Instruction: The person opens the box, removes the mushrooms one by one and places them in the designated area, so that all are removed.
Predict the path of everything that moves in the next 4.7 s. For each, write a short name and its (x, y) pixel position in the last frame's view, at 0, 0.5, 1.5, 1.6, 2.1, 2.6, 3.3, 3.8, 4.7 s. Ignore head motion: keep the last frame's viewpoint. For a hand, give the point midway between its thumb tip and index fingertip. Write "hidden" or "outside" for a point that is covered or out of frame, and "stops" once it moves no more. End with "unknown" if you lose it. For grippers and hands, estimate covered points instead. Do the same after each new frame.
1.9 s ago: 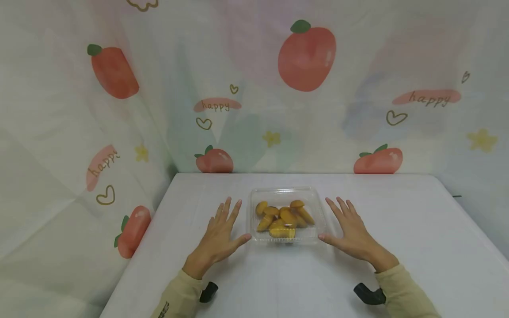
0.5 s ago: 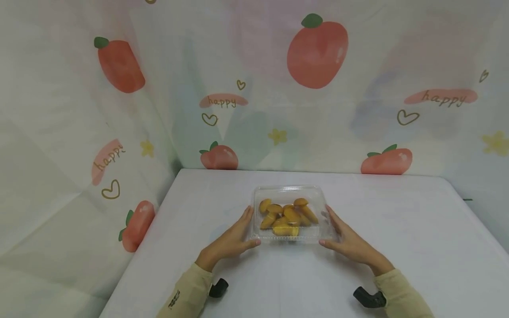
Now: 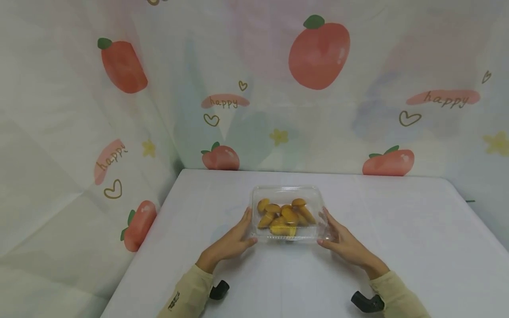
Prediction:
left hand: (263, 222) (263, 223) (265, 222) (263, 223) (262, 223) (261, 222) (257, 211) (256, 196) (255, 185)
right hand: (328, 223) (327, 223) (328, 222) (328, 221) (329, 219) (332, 220) (336, 213) (334, 198) (324, 189)

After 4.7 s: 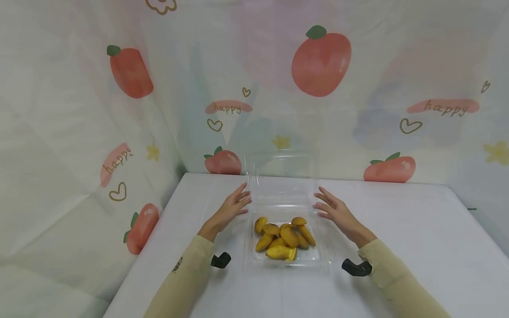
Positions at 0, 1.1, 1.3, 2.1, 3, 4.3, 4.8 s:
left hand: (257, 190) (259, 198) (259, 199) (256, 217) (260, 234) stops
right hand: (325, 194) (323, 201) (324, 202) (327, 207) (320, 219) (299, 235) (295, 234)

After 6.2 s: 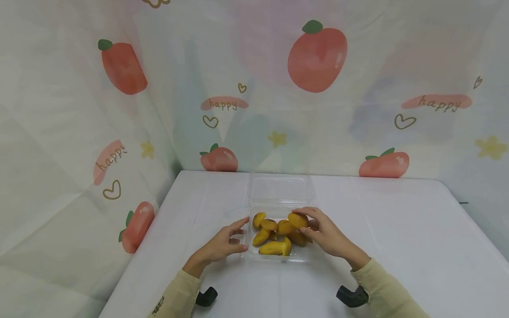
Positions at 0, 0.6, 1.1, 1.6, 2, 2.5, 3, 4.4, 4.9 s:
yellow mushroom: (293, 223) (306, 215) (319, 214) (328, 209) (333, 210) (339, 208) (343, 210) (338, 212) (339, 213)
right hand: (305, 220) (318, 211) (329, 206) (339, 201) (343, 199) (350, 197) (352, 199) (345, 206) (348, 206)

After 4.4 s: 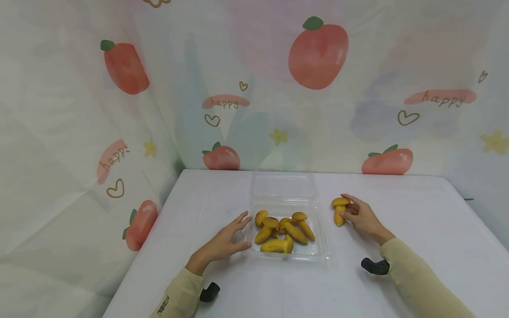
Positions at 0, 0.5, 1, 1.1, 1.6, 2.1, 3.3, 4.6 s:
yellow mushroom: (304, 225) (304, 225) (304, 225) (304, 225) (304, 225) (304, 225) (303, 221) (313, 215)
right hand: (348, 204) (351, 204) (359, 200) (358, 199) (332, 206) (314, 217) (306, 219) (323, 210)

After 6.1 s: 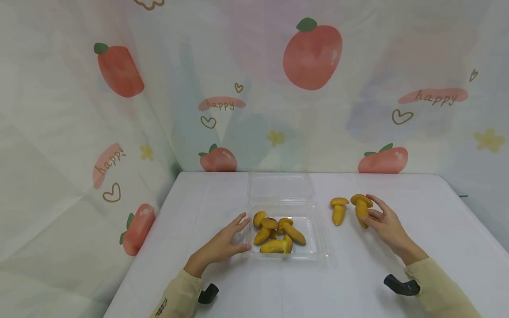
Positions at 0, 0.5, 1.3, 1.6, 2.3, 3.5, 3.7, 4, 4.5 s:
yellow mushroom: (362, 208) (364, 211) (367, 212) (375, 208) (365, 212) stops

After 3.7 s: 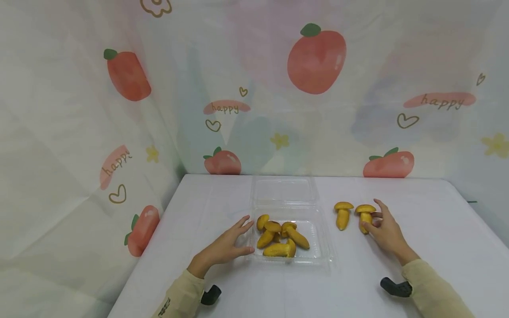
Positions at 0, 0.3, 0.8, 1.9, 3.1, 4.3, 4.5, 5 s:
yellow mushroom: (295, 235) (295, 235) (295, 235) (295, 235) (294, 234) (295, 224) (297, 220) (305, 216)
right hand: (376, 211) (377, 211) (377, 207) (333, 214) (301, 227) (299, 221) (302, 217) (312, 213)

